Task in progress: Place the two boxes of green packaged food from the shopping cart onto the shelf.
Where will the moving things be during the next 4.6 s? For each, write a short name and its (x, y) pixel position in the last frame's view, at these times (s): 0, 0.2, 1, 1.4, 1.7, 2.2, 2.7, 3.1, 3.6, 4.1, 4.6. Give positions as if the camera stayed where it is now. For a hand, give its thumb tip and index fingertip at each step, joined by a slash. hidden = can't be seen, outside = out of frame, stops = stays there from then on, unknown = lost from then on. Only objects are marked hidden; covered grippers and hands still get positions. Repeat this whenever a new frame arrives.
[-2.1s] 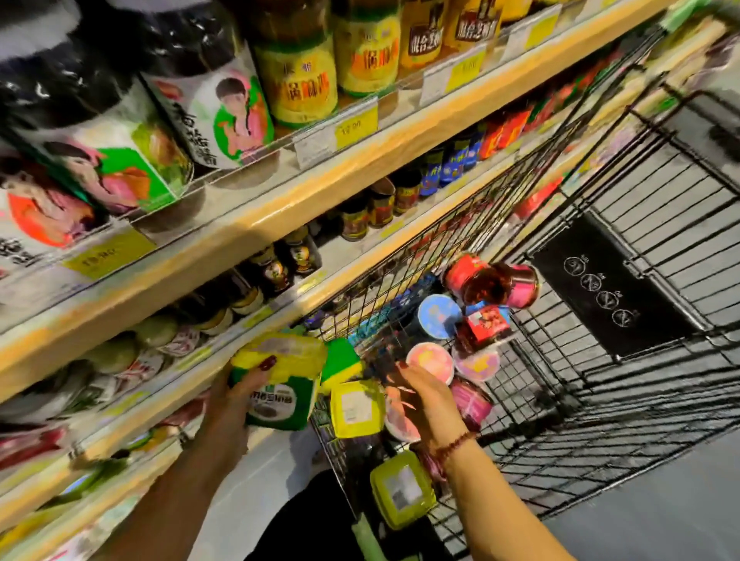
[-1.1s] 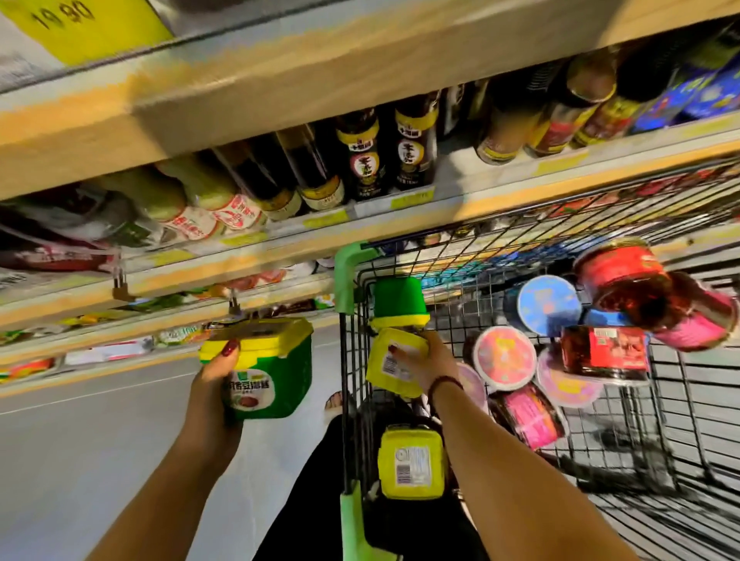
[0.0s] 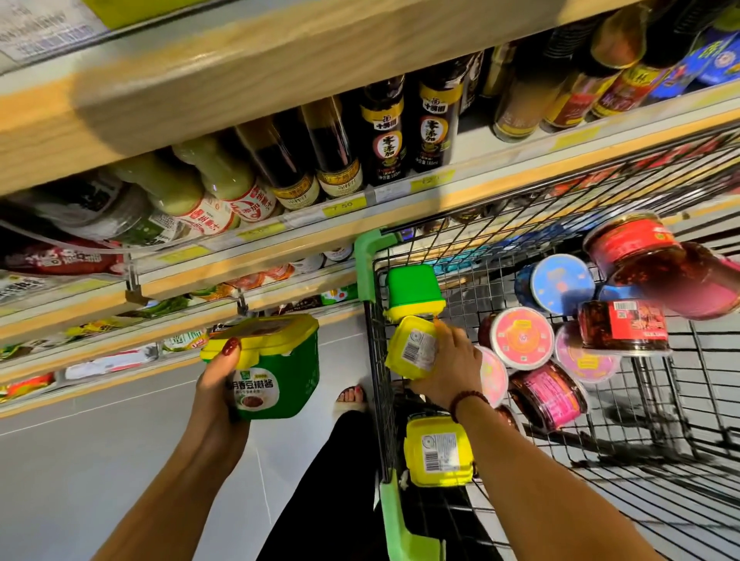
green tub with yellow lid: (267, 365) (255, 365) (317, 344) outside hidden hidden hidden hidden hidden hidden hidden
left hand: (243, 343)/(265, 339) (228, 339)/(240, 344) (272, 287)/(317, 258) unknown
right hand: (408, 383)/(436, 320) (411, 385)/(435, 324) (621, 551)/(560, 327) unknown

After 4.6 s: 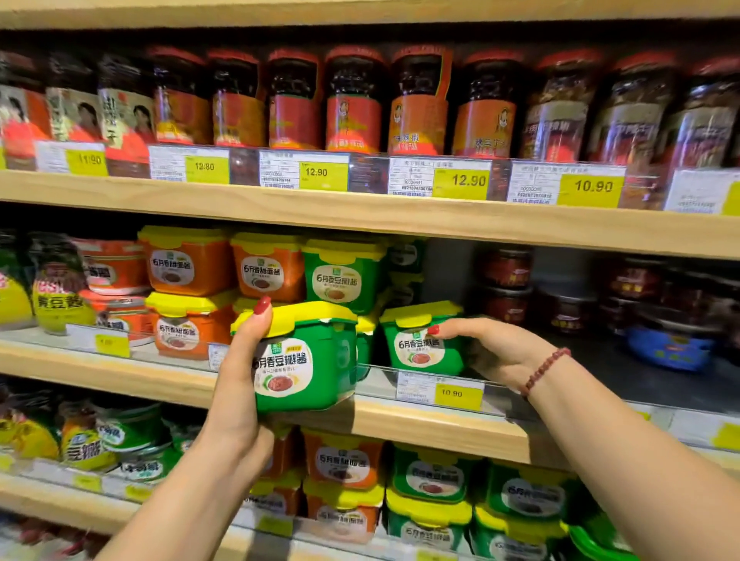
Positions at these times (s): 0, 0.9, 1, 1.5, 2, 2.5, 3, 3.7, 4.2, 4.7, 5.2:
green tub with yellow lid: (299, 355) (301, 368) (305, 368) (342, 348) (432, 316) (436, 286) (438, 285) (434, 284) (427, 282) (422, 277) (420, 280)
green tub with yellow lid: (423, 338) (422, 350) (426, 350) (432, 366) (432, 366) (432, 366) (432, 366) (422, 357) (411, 349) (410, 339) (412, 341)
left hand: (270, 304)/(315, 321) (273, 311)/(310, 333) (278, 311)/(315, 335) (322, 302)/(358, 309) (440, 263)/(415, 278) (412, 310)/(400, 285) (411, 326)/(394, 292) (402, 326)/(397, 300) (382, 335)/(373, 306) (395, 338)/(380, 310) (482, 379)/(469, 352)
right hand: (431, 339)/(420, 335) (432, 358)/(437, 306) (437, 354)/(437, 315) (445, 352)/(448, 289) (432, 347)/(441, 301) (433, 311)/(453, 288) (438, 305)/(448, 297) (439, 309)/(452, 298) (416, 324)/(442, 302) (418, 324)/(440, 295) (511, 370)/(526, 344)

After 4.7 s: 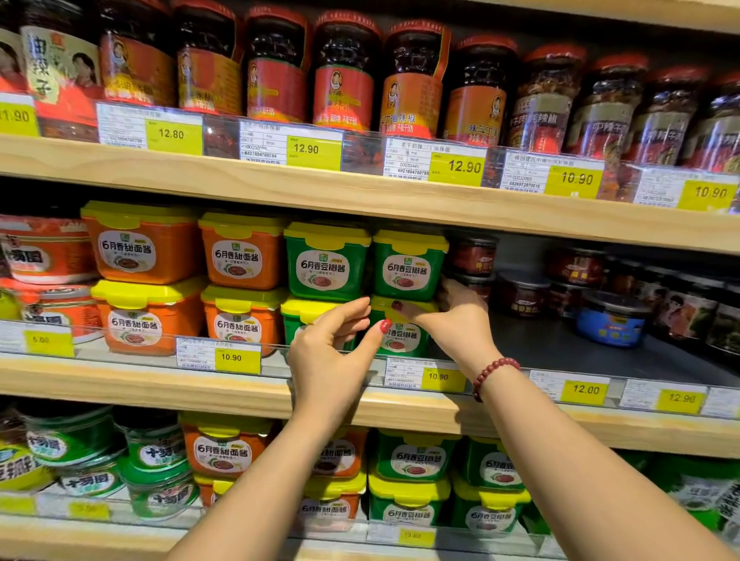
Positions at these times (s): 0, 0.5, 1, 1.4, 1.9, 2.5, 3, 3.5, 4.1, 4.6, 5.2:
left hand: (385, 325)/(370, 297) (474, 363)/(460, 337) outside outside outside outside outside outside outside outside outside
right hand: (401, 311)/(420, 282) (498, 352)/(509, 328) outside outside outside outside outside outside outside outside outside

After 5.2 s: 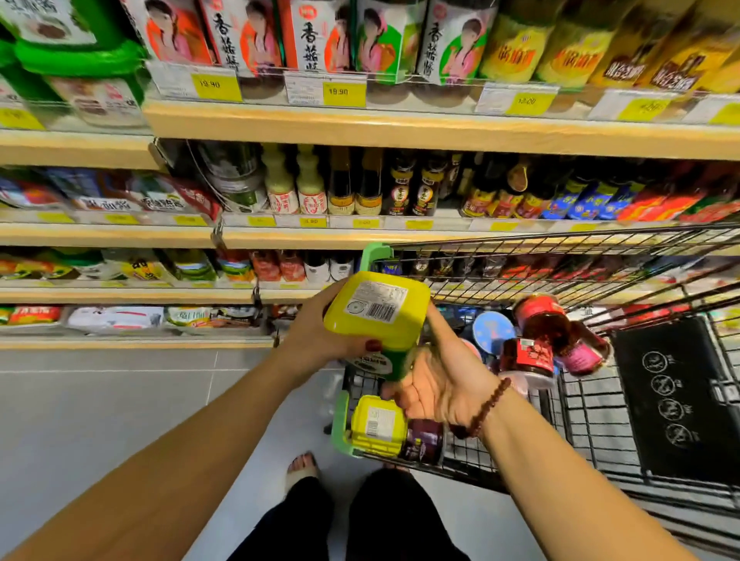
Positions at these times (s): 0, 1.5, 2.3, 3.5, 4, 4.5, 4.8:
green tub with yellow lid: (377, 323) (284, 452) (281, 413) outside outside outside outside
green tub with yellow lid: (378, 425) (380, 424) (403, 346) outside outside hidden outside
left hand: (384, 351)/(370, 284) (277, 424)/(278, 421) (278, 397)/(288, 381) outside unknown
right hand: (423, 297)/(366, 367) (371, 413)/(364, 406) (413, 316)/(399, 325) outside unknown

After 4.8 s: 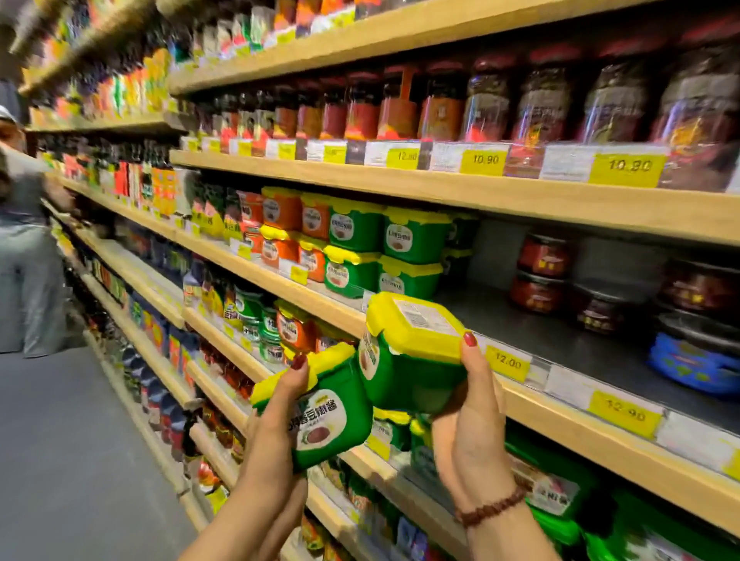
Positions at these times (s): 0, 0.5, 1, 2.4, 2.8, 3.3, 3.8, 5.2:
green tub with yellow lid: (319, 406) (298, 292) (298, 272) (254, 228) (250, 229) (253, 227) (289, 229) (389, 231)
green tub with yellow lid: (413, 353) (352, 256) (363, 251) (366, 246) (371, 260) (380, 275) (334, 251) (334, 251)
left hand: (316, 371)/(336, 364) (301, 265)/(325, 271) (318, 257)/(330, 261) (266, 216)/(280, 218) (256, 216)/(278, 220) (263, 216)/(279, 219) (291, 211)/(326, 217) (366, 277)/(369, 253)
right hand: (462, 342)/(446, 329) (339, 273)/(375, 252) (339, 257)/(402, 257) (387, 257)/(380, 243) (385, 274)/(380, 259) (389, 300)/(387, 297) (335, 261)/(375, 229) (384, 250)/(412, 236)

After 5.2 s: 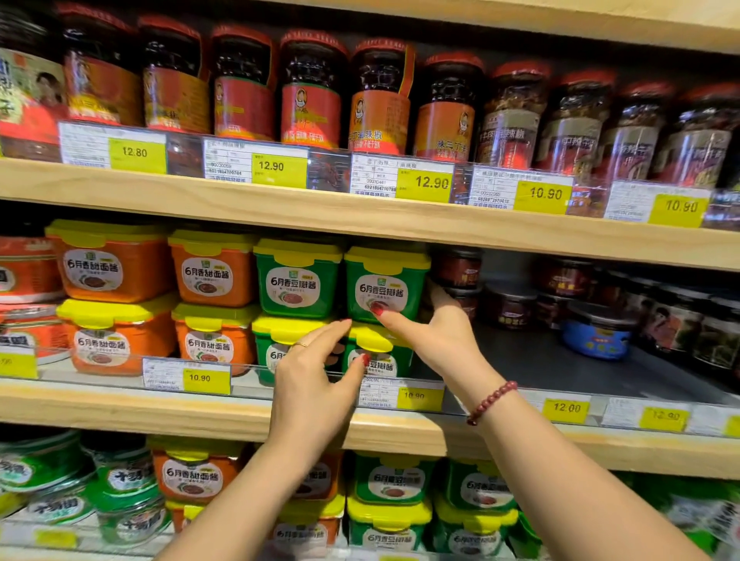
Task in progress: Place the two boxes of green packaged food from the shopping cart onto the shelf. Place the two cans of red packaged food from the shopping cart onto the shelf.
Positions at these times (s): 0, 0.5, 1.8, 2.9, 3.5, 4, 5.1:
left hand: (360, 356)/(351, 319) (364, 351)/(356, 316) (385, 356)/(375, 317) outside outside outside outside
right hand: (376, 309)/(399, 282) (376, 338)/(397, 298) (410, 339)/(423, 311) outside outside outside outside

